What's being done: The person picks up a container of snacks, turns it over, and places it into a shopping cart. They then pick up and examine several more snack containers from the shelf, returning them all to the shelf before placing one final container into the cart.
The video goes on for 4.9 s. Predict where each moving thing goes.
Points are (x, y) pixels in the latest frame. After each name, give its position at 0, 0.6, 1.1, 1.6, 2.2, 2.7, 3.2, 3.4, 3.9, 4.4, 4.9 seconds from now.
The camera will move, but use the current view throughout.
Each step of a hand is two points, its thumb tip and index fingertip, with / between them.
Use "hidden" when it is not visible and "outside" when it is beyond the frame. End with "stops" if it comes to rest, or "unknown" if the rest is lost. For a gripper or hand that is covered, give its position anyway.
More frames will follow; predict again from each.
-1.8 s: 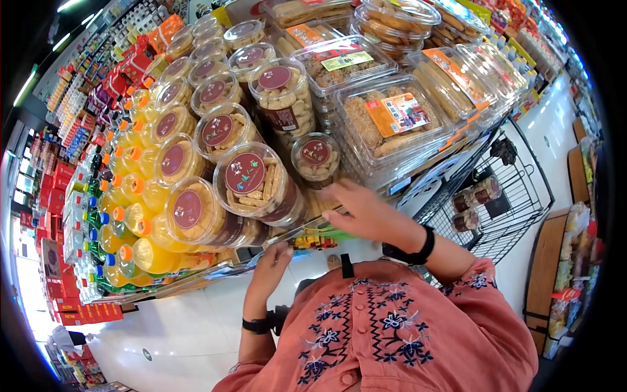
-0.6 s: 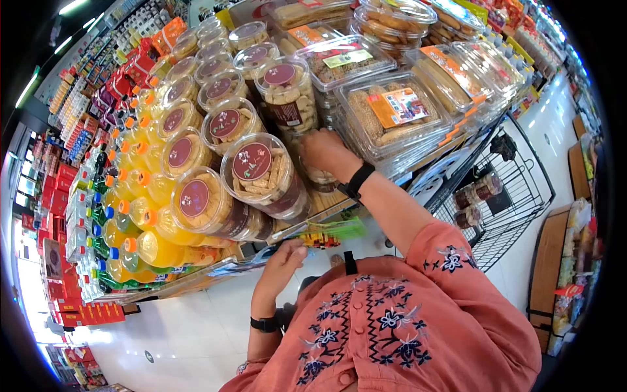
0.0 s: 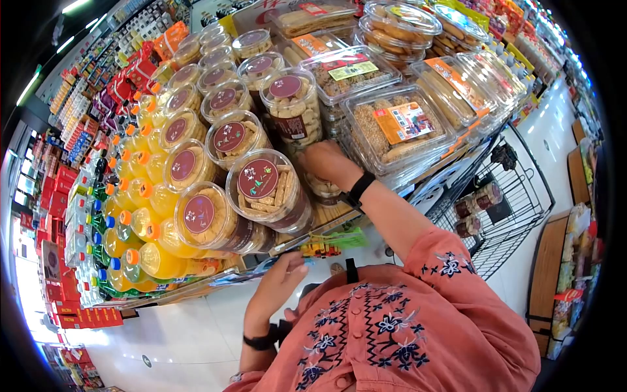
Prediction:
left hand: (305, 270)/(302, 256) (212, 74)/(202, 56) (254, 86)/(247, 58) (252, 78)/(240, 71) (254, 76)/(247, 71) (254, 72)/(247, 64) (254, 70)/(248, 62) (252, 68)/(245, 63) (257, 61)/(253, 53) (256, 66)/(255, 59) (254, 71)/(259, 61)
right hand: (303, 161)/(310, 162) (298, 159)/(309, 162) (298, 159)/(309, 161) (296, 156)/(307, 156) (294, 157)/(305, 163) (292, 153)/(305, 158) (291, 151)/(303, 154) (290, 152)/(303, 156) stops

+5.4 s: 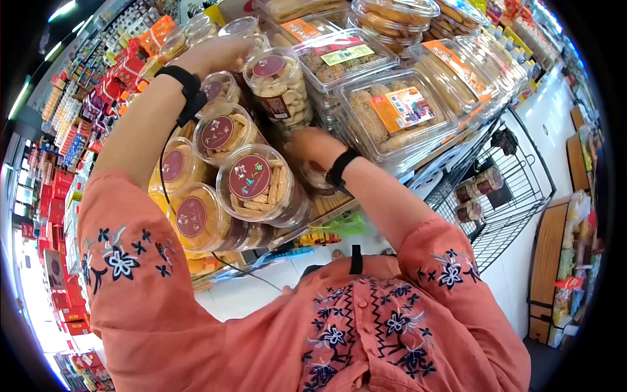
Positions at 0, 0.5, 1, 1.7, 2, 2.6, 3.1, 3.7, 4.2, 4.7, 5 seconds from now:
clear tub of small pale biscuits with maroon label: (316, 175) (316, 175) (316, 175) (316, 175) (316, 175) (321, 159) (330, 168) (308, 144) (314, 146) stops
left hand: (240, 60)/(242, 55) (231, 59)/(226, 44) (238, 60)/(231, 50) (239, 58)/(234, 48) (233, 63)/(228, 50) (228, 49)/(227, 21) (203, 272)/(146, 165) (337, 261)/(330, 237) (360, 249)/(356, 237) (423, 243)/(418, 234) (441, 234)/(434, 230)
right hand: (287, 147)/(297, 145) (287, 143)/(299, 139) (290, 142)/(297, 139) (289, 141)/(296, 138) (292, 141)/(296, 140) (315, 174)/(310, 163) (341, 207)/(339, 198) (322, 185)/(319, 171) (359, 223)/(354, 214) (424, 239)/(423, 232) (452, 228)/(453, 225)

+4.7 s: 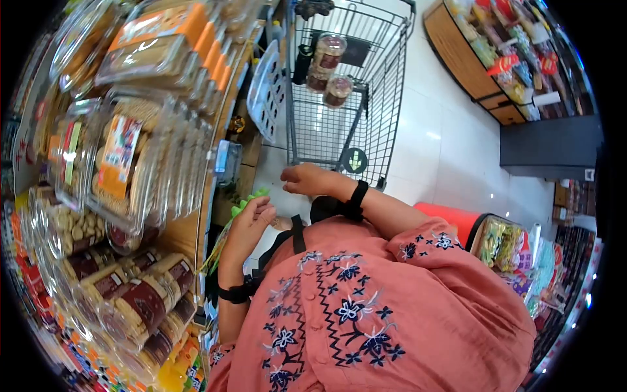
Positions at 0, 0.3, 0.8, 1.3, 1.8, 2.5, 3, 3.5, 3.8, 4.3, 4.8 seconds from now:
clear tub of round sesame biscuits with maroon label: (337, 92) (337, 92) (336, 90) (333, 92) (336, 106) (311, 129) (257, 160) (225, 181) (206, 198) (181, 226) (168, 232)
left hand: (274, 211)/(268, 200) (289, 178)/(285, 174) (297, 157)/(294, 163) (297, 159)/(294, 166) (299, 146)/(297, 150) (262, 125)/(301, 115) (212, 172)/(241, 145) (184, 205)/(217, 175) (175, 224)/(207, 194) (157, 261)/(183, 228) (148, 300)/(169, 253)
right hand: (286, 188)/(284, 179) (316, 139)/(319, 131) (335, 92)/(349, 74) (330, 91)/(340, 74) (343, 94)/(354, 87) (347, 123)/(339, 69) (288, 223)/(228, 126) (246, 261)/(159, 188) (219, 279)/(136, 217) (186, 301)/(112, 258) (140, 297)/(96, 230)

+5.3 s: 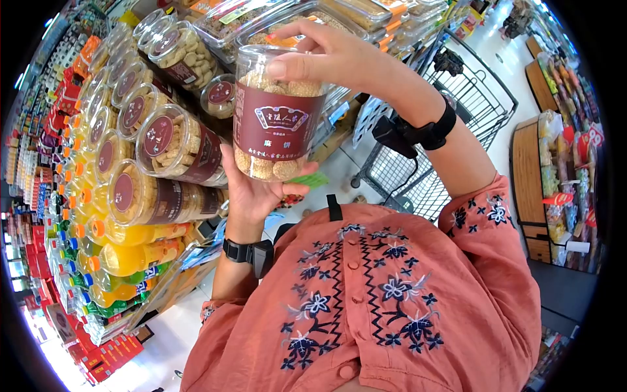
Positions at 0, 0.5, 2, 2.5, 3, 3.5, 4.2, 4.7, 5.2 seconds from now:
clear tub of round sesame biscuits with maroon label: (277, 114) (277, 98) (376, 99) (409, 113) (375, 119) (350, 126) (326, 112) (289, 116) (254, 117)
left hand: (217, 144)/(279, 124) (211, 133)/(282, 113) (318, 125)/(394, 118) (329, 136)/(397, 126) (311, 156)/(384, 132) (280, 172)/(338, 127) (302, 183)/(289, 124) (279, 185)/(252, 130) (241, 171)/(235, 128)
right hand: (276, 73)/(279, 36) (274, 43)/(277, 36) (436, 56)/(385, 30) (534, 136)/(451, 61) (439, 75)/(380, 38) (401, 91)/(344, 40) (360, 69)/(306, 10) (320, 83)/(266, 13) (266, 133)/(197, 47)

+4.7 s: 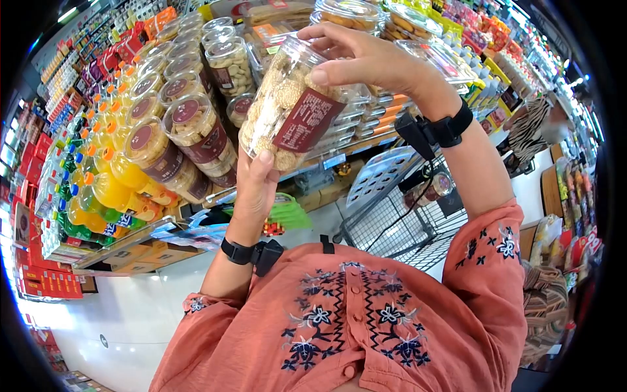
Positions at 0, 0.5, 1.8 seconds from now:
clear tub of round sesame biscuits with maroon label: (292, 106) (269, 100) (233, 87)
left hand: (266, 151)/(264, 118) (244, 138)/(253, 116) (237, 158)/(256, 158)
right hand: (315, 79)/(302, 38) (272, 100)/(255, 39) (216, 85)/(224, 48)

